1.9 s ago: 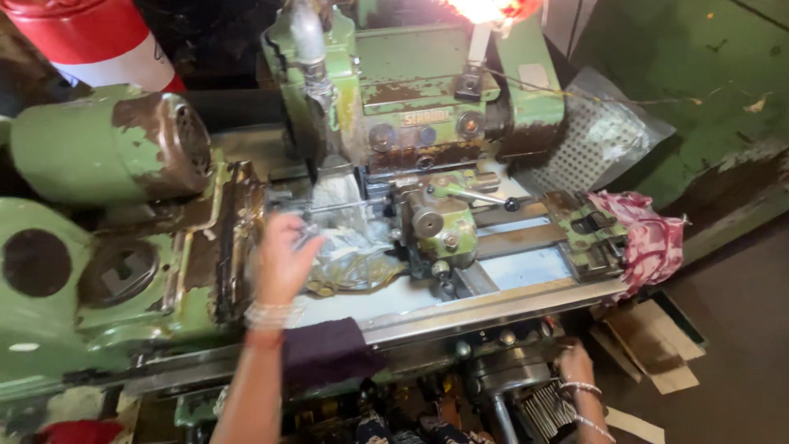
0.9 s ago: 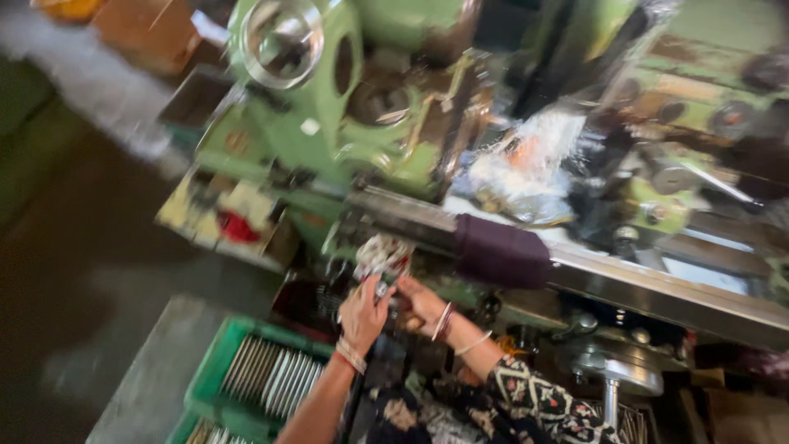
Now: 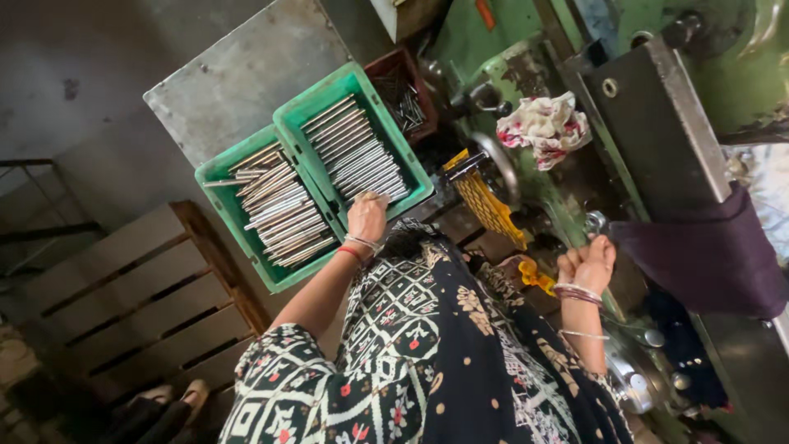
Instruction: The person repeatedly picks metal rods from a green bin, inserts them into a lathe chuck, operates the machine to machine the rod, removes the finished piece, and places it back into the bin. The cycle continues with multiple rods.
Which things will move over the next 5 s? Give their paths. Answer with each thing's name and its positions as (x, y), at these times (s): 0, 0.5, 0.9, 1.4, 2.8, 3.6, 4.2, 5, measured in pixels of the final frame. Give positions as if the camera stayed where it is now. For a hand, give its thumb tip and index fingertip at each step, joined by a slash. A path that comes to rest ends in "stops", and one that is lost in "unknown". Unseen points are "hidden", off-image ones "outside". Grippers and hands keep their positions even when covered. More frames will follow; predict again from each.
steel rod: hidden (261, 169) (261, 167) (472, 161) (537, 217) (534, 184) (687, 248) outside
metal ring clamp: (595, 222) (598, 210) (593, 226) (555, 201) (538, 238) (534, 184) (688, 248) outside
small metal key wrench: (592, 239) (594, 227) (587, 243) (549, 218) hidden (710, 364) outside hidden
left hand: (384, 203)/(388, 199) (290, 175)/(280, 159) (293, 171)/(287, 163) (475, 163)/(483, 153) (566, 254)/(551, 245) (567, 184)/(535, 183) (726, 257)/(691, 243) outside
right hand: (607, 233)/(596, 235) (607, 224)/(596, 227) (602, 239)/(589, 242) (559, 213)/(551, 214) (542, 235)/(530, 269) (705, 363)/(690, 357) outside outside

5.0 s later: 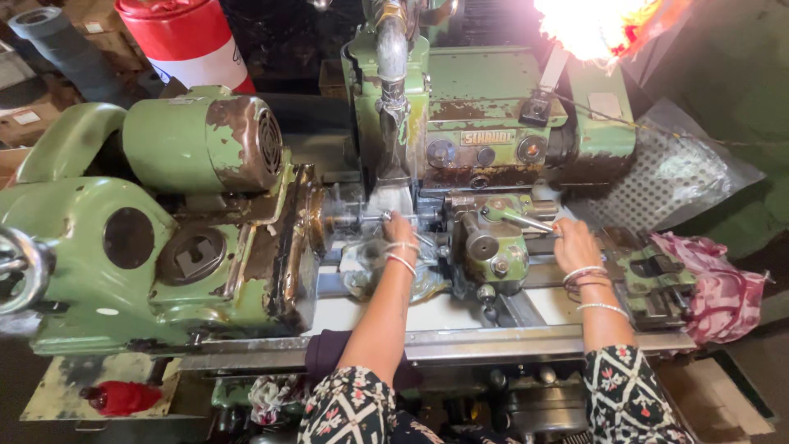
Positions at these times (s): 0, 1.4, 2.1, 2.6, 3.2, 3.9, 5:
steel rod: (397, 217) hidden hidden hidden hidden hidden (425, 235)
steel rod: (414, 234) (403, 225) (389, 217) (400, 229) (392, 224) stops
metal ring clamp: (387, 217) (376, 213) (361, 211) (373, 221) (365, 219) (364, 217) (359, 221)
left hand: (389, 201)/(398, 207) (379, 201)/(380, 203) (367, 194)/(367, 195) (377, 205)/(386, 213) (363, 199)/(372, 204) (363, 198)/(372, 199) (438, 237)/(424, 231)
right hand: (562, 225)/(557, 219) (561, 234)/(557, 226) (550, 237)/(554, 241) (559, 230)/(558, 225) (561, 228)/(561, 223) (560, 222)/(561, 222) (630, 349)/(629, 348)

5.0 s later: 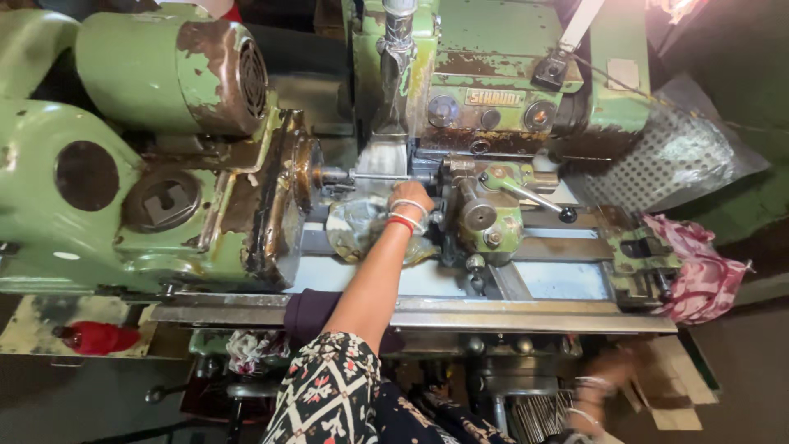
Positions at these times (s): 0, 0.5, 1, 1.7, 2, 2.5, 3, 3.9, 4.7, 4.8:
chrome feed wheel handle: (502, 413) (500, 428) (513, 441) stops
steel rod: (417, 197) (160, 281) (231, 390) outside outside outside (233, 439) outside hidden hidden
steel rod: hidden hidden hidden hidden hidden hidden hidden outside (200, 422) (215, 416)
metal ring clamp: hidden (171, 277) (244, 383) (216, 427) (224, 434) outside (241, 423) (317, 355) (239, 398) (219, 399)
small metal key wrench: hidden hidden (268, 376) hidden hidden hidden hidden (326, 367) (253, 410) (251, 427)
left hand: (430, 200)/(416, 192) (176, 288)/(161, 275) (245, 392)/(225, 384) (229, 431)/(205, 428) (227, 443)/(209, 424) outside/(201, 431) (230, 433)/(227, 432) outside (205, 434)/(203, 407) (218, 422)/(209, 388)
right hand: (608, 326)/(607, 324) (502, 366)/(500, 355) (271, 375)/(267, 386) (242, 411)/(240, 424) (228, 422)/(230, 438) (221, 437)/outside (230, 390)/(235, 389) (326, 358)/(328, 365) (250, 392)/(247, 400) (231, 395)/(226, 413)

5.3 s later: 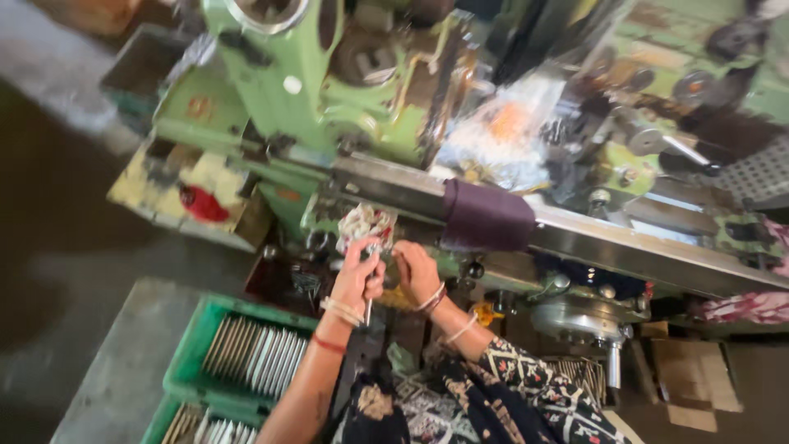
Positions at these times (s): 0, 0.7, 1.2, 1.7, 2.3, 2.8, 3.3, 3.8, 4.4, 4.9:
tailstock lever with black knob: (688, 152) (688, 152) (688, 152) (688, 152) (681, 138) (680, 142) stops
steel rod: (370, 291) (393, 293) (413, 259) (530, 109) (544, 116) (537, 112) (534, 112) (536, 113) (544, 122) (530, 121)
metal ring clamp: (372, 250) (419, 317) (412, 259) (524, 65) (529, 90) (522, 89) (518, 88) (518, 88) (520, 105) (507, 104)
small metal key wrench: (393, 253) (468, 268) (518, 277) (755, 152) hidden hidden hidden hidden hidden hidden
left hand: (379, 255)/(379, 242) (436, 304)/(423, 303) (435, 245)/(410, 257) (551, 46)/(545, 77) (545, 74)/(545, 90) (534, 73)/(532, 83) (531, 74)/(529, 83) (533, 74)/(528, 84) (534, 88)/(535, 99) (520, 88)/(520, 101)
right hand: (400, 234)/(395, 248) (414, 307)/(425, 331) (517, 278)/(511, 286) (749, 144)/(756, 144) (707, 153)/(707, 149) (705, 154)/(704, 153) (702, 161)/(703, 154) stops

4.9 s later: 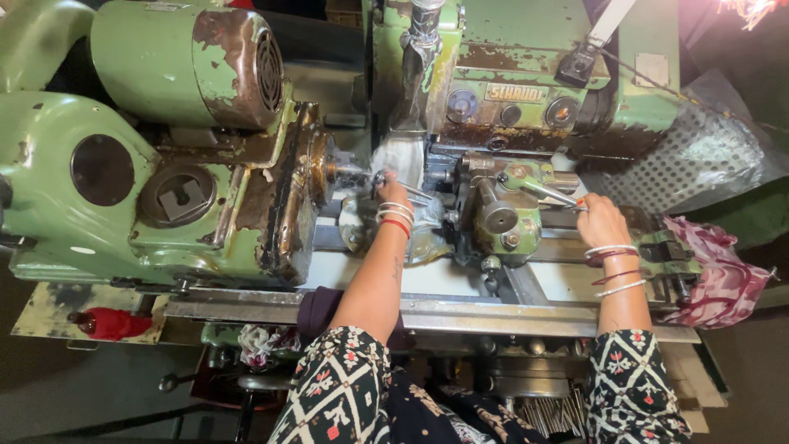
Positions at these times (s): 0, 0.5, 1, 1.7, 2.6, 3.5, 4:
steel rod: hidden hidden hidden hidden (182, 268) (225, 430) outside
steel rod: (408, 190) (397, 180) (400, 175) (403, 174) (398, 184) hidden hidden
metal ring clamp: hidden hidden hidden hidden (176, 266) (260, 403) (239, 420)
left hand: (385, 163)/(394, 172) (369, 154)/(378, 157) (368, 151)/(382, 152) (389, 151)/(394, 159) (197, 272)/(183, 265) (253, 419)/(237, 403) (239, 426)/(223, 417)
right hand: (584, 209)/(580, 200) (585, 207)/(581, 199) (568, 222)/(573, 223) (686, 255)/(695, 221) (517, 375)/(509, 366) (283, 392)/(283, 400) (267, 401)/(268, 414)

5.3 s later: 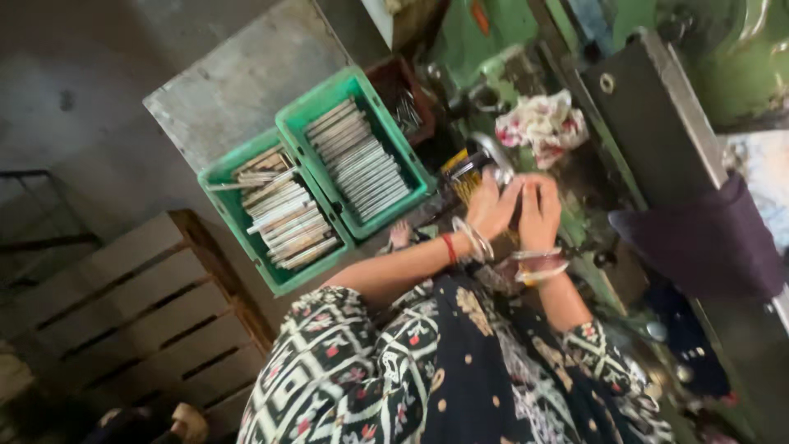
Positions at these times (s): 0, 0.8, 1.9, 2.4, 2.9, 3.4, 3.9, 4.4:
steel rod: (491, 181) (383, 205) hidden hidden hidden hidden hidden hidden
steel rod: hidden (274, 171) hidden (555, 206) (589, 224) (637, 248) outside outside
metal ring clamp: (503, 176) (593, 206) (589, 215) (584, 197) (599, 229) (610, 276) outside outside
left hand: (518, 173)/(496, 169) (302, 167)/(300, 158) unknown
right hand: (531, 183)/(528, 186) (604, 216)/(591, 219) (597, 224)/(584, 226) (595, 210)/(584, 213) (601, 227)/(586, 239) (607, 262)/(593, 294) outside outside

